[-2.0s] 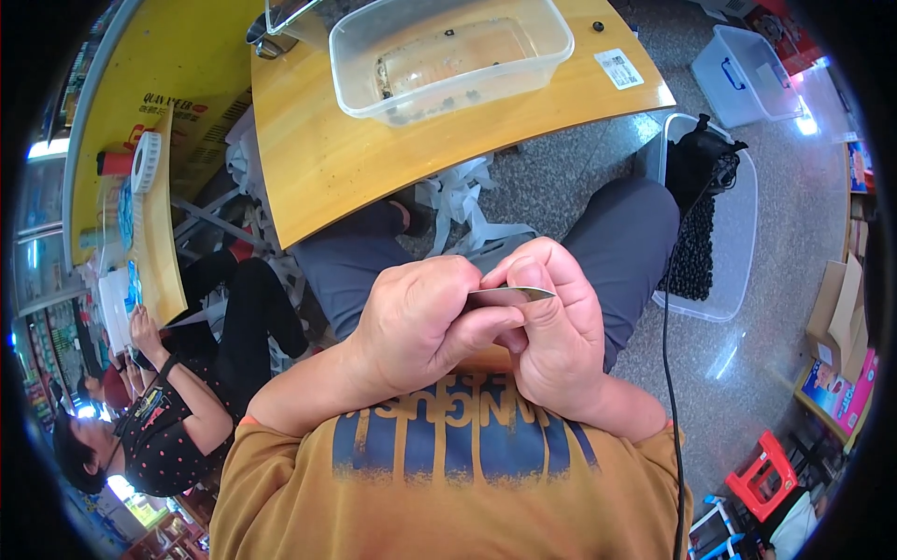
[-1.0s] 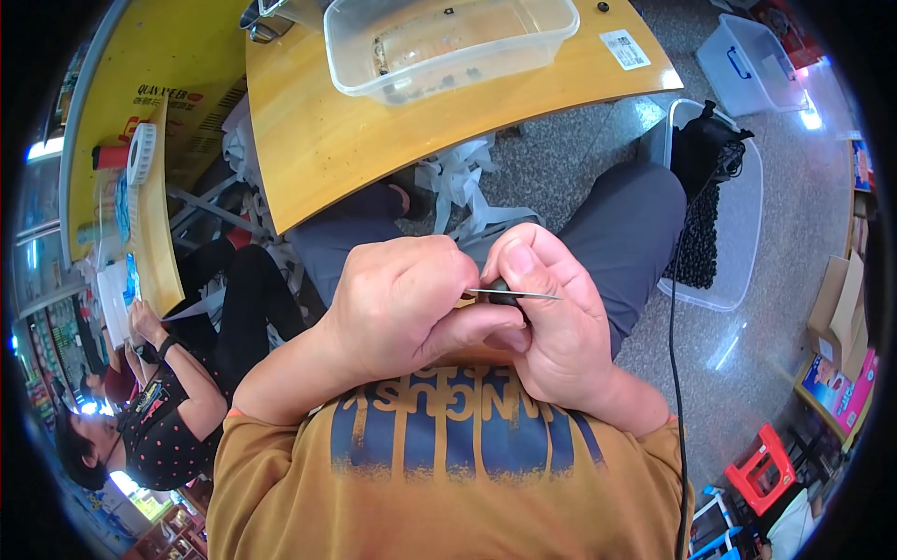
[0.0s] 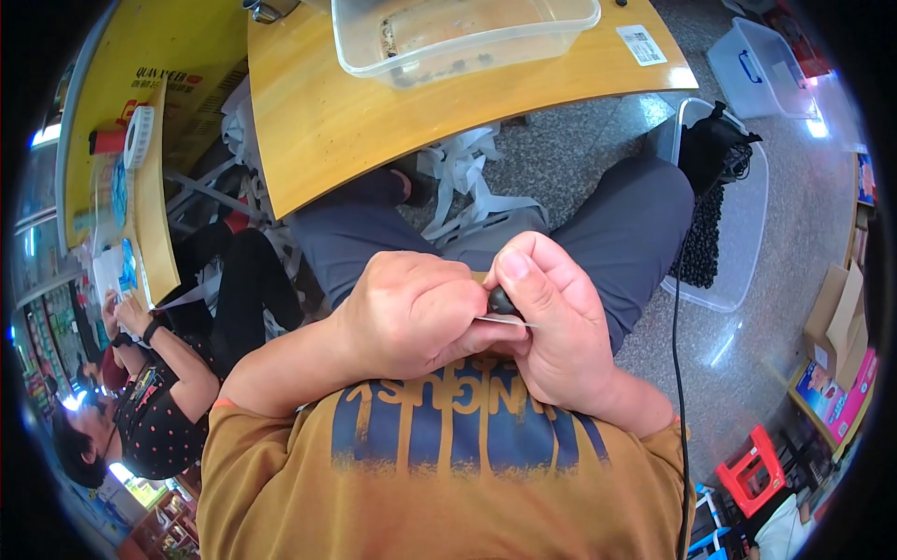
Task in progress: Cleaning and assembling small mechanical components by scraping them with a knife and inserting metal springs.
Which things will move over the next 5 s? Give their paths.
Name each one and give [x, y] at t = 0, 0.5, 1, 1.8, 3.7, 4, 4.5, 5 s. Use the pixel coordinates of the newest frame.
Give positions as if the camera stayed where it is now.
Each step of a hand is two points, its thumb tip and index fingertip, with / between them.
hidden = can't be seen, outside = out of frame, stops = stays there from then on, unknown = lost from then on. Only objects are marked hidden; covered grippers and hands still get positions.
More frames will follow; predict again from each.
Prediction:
white-handled knife: [474, 316] [427, 248] [417, 166] [342, 121] [335, 126] stops
round black plastic housing: [500, 300] [516, 291] [518, 276] [537, 273] [517, 295] stops
left hand: [504, 338]/[451, 318] [477, 293]/[456, 241] [425, 193]/[437, 194] [353, 124]/[345, 106] [497, 291]/[506, 260] [505, 303]/[517, 265] [513, 326]/[512, 269] [497, 324]/[504, 274]
right hand: [511, 251]/[500, 282] [534, 237]/[512, 275] [533, 230]/[511, 261] [511, 310]/[525, 249] [514, 325]/[538, 287] [516, 319]/[550, 299] [522, 325]/[557, 294] [523, 320]/[549, 284]

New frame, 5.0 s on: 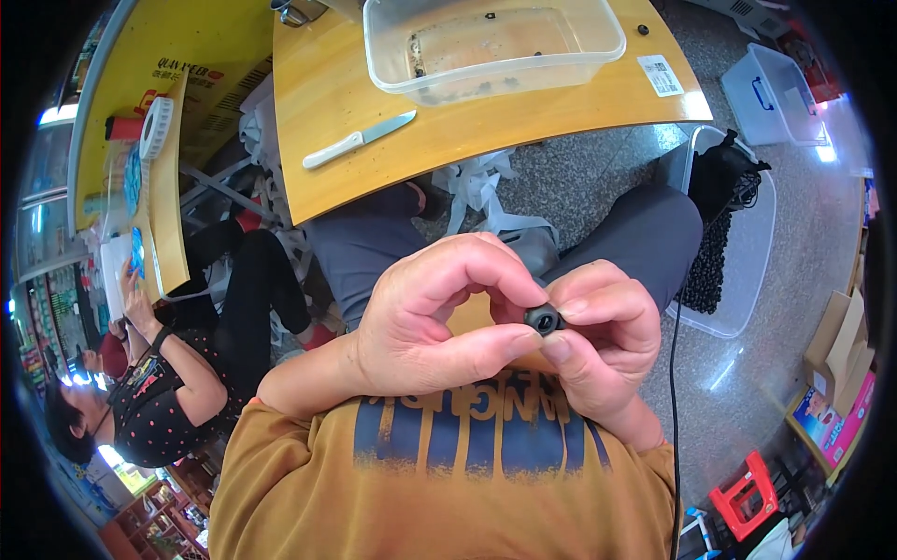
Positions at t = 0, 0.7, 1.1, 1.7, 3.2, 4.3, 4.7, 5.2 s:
round black plastic housing: [642, 29] [642, 29] [642, 29] [642, 29] [642, 29] [642, 29] [647, 37] [656, 55]
small black plastic plunger: [489, 15] [489, 15] [489, 15] [489, 15] [489, 15] [405, 155] [400, 218] hidden
left hand: [516, 347]/[528, 301] [516, 346]/[532, 301] [518, 341]/[534, 298] [519, 317]/[524, 287] [448, 19]/[445, 19] [390, 128]/[406, 134] [391, 201]/[404, 206] [431, 189]/[442, 198]
right hand: [541, 344]/[569, 313] [534, 346]/[571, 317] [538, 340]/[575, 315] [526, 334]/[560, 316] [583, 277]/[579, 268] [701, 67]/[699, 65] [644, 26]/[654, 10] [633, 24]/[636, 22]

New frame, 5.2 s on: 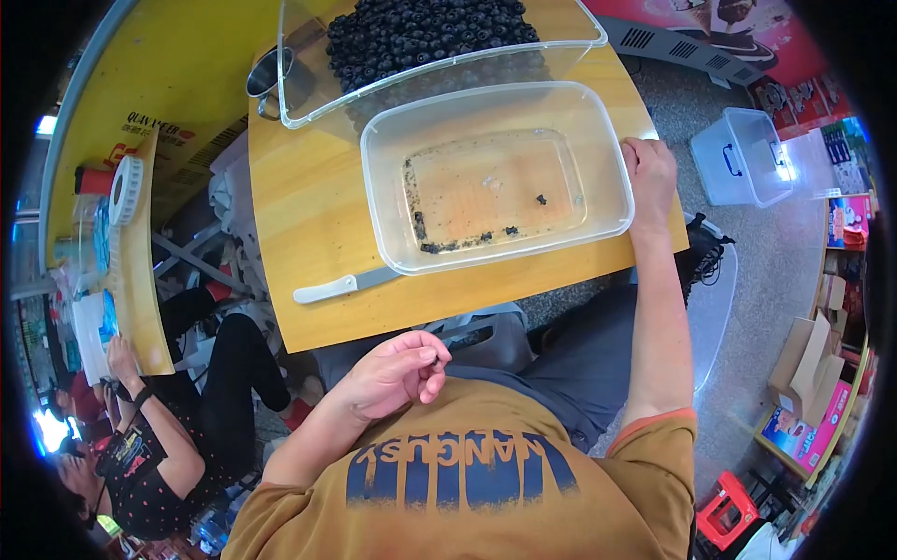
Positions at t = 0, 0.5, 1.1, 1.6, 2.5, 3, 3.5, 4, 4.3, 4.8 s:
round black plastic housing: [659, 233] [666, 312] [610, 431] [565, 470] [497, 529] [555, 492] [561, 466] [538, 446] [506, 359] [510, 361]
left hand: [431, 350]/[440, 357] [468, 366]/[473, 376] [480, 395]/[489, 402] [481, 441]/[492, 443] [429, 435]/[444, 437] [477, 435]/[492, 433] [533, 488]/[540, 467] [509, 451]/[518, 432] [447, 295]/[450, 288] [487, 181]/[479, 171]
right hand: [630, 145]/[633, 140] [692, 282]/[670, 272] [645, 411]/[625, 403] [582, 482]/[578, 447] [498, 544]/[514, 509] [568, 506]/[569, 475] [591, 462]/[565, 453] [559, 449]/[537, 430] [516, 356]/[507, 353] [503, 309]/[496, 303]

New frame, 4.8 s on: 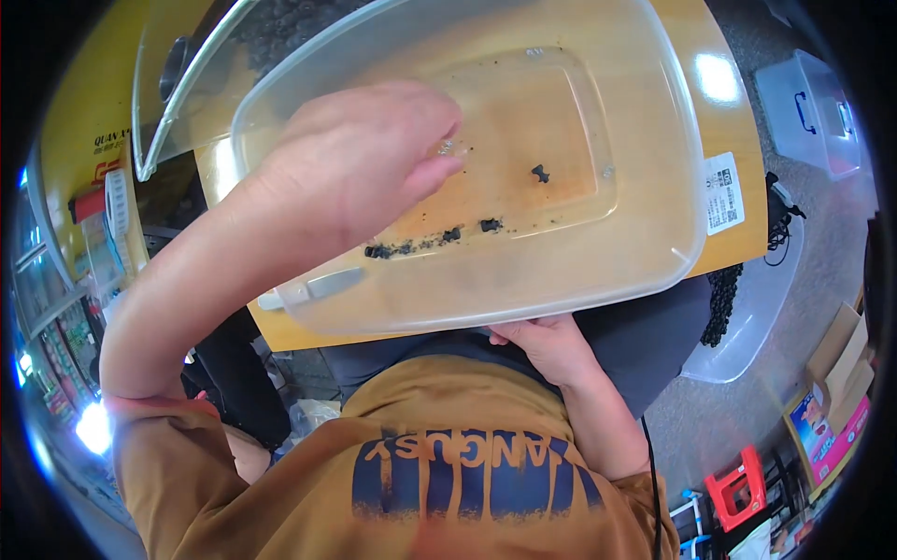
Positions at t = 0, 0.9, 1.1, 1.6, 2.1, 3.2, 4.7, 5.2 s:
round black plastic housing: [477, 417] [464, 462] [441, 501] [440, 546] [441, 550] [462, 545] [452, 542] [453, 538]
small metal spring: [446, 146] [389, 478] [402, 498] [415, 543] [425, 558] outside outside outside
left hand: [441, 154]/[430, 136] [389, 449]/[378, 449] [407, 464]/[399, 479] [430, 518]/[412, 528] [436, 530]/[425, 542] [459, 543]/[452, 554] [431, 538]/[454, 529] [440, 532]/[446, 532]
right hand: [495, 314]/[489, 302] [477, 477]/[460, 451] [458, 515]/[445, 484] [455, 557]/[442, 534] outside/[441, 537] [475, 549]/[450, 527] [470, 550]/[453, 531] [466, 545]/[444, 525]

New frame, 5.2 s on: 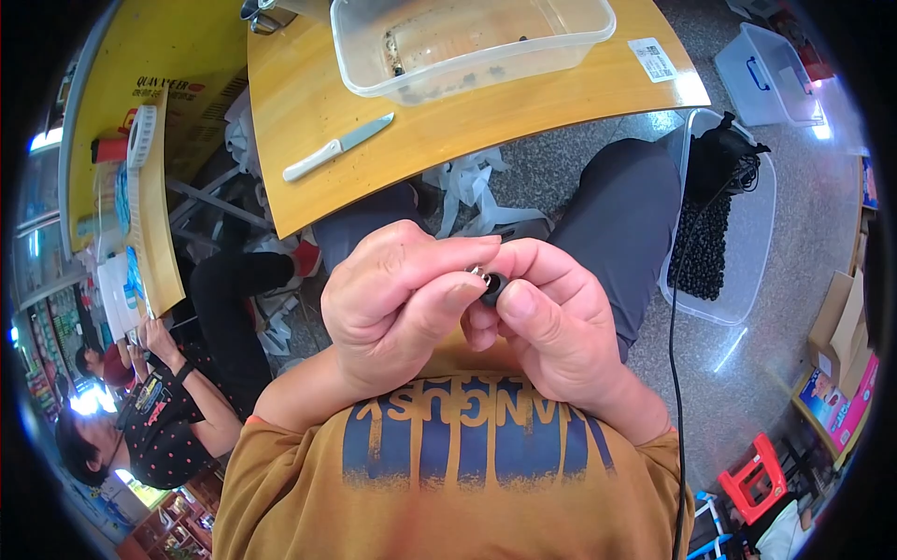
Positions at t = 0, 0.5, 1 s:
small metal spring: [478, 273] [488, 289] [486, 301]
left hand: [473, 277]/[485, 243] [487, 292]/[498, 246] [475, 302]/[498, 259]

